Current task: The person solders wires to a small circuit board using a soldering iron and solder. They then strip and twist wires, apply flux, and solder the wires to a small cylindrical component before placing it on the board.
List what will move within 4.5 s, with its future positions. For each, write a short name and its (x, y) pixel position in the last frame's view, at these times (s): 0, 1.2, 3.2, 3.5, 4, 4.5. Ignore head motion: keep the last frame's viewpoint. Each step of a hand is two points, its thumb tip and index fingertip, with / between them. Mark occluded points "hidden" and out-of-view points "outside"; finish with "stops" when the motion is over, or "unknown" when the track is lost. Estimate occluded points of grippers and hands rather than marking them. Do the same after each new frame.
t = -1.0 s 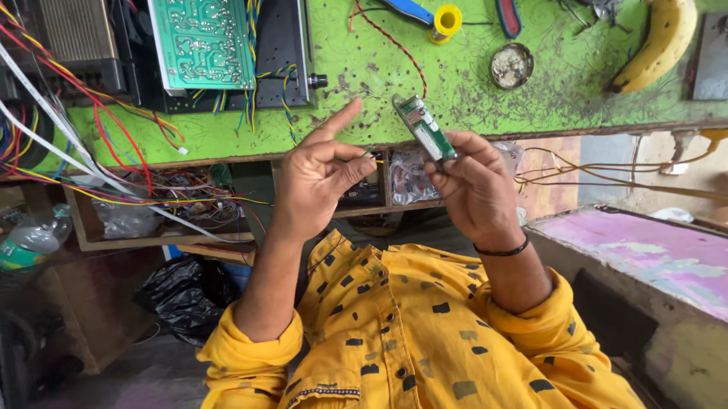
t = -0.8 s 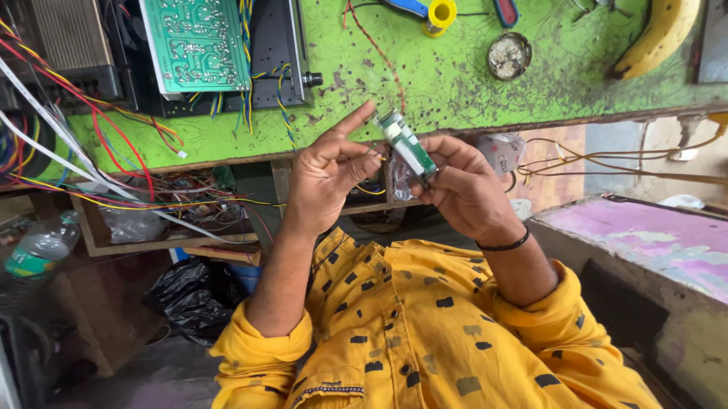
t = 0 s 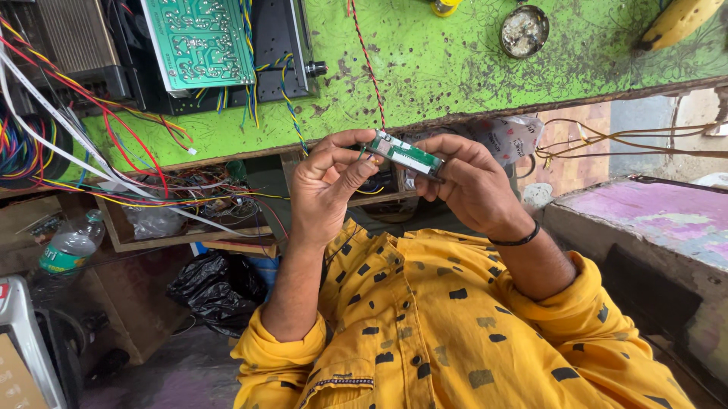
small green circuit board: (406, 155) (431, 92) (430, 85) stops
short yellow wire: (369, 191) (359, 210) hidden hidden hidden (413, 16)
left hand: (368, 167)/(369, 161) (362, 147)/(358, 139) (380, 3)/(364, 8) unknown
right hand: (440, 165)/(418, 150) (459, 128)/(438, 107) (456, 115)/(456, 91) (454, 114)/(454, 90) stops

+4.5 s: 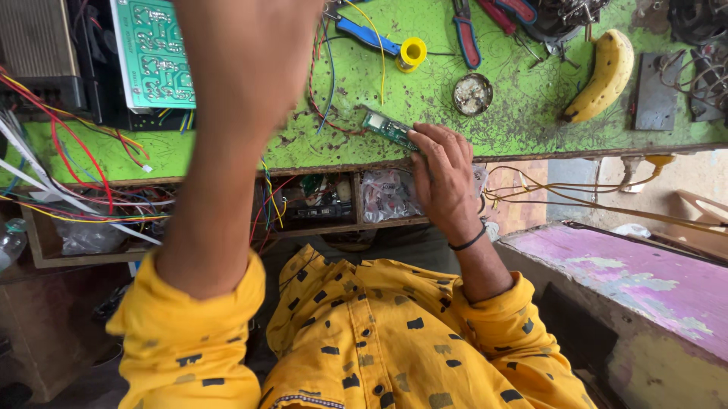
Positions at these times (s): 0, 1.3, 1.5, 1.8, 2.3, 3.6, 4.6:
yellow soldering iron: hidden outside outside (590, 181) (563, 149) (540, 126) (539, 125)
left hand: (344, 29)/(330, 28) (373, 148)/(354, 155) (373, 150)/(353, 157) (378, 149)/(357, 162) (376, 148)/(358, 161) stops
right hand: (414, 154)/(411, 132) outside outside (648, 199)/(656, 186) (590, 157)/(597, 146) (583, 125)/(570, 124) (583, 124)/(570, 123)

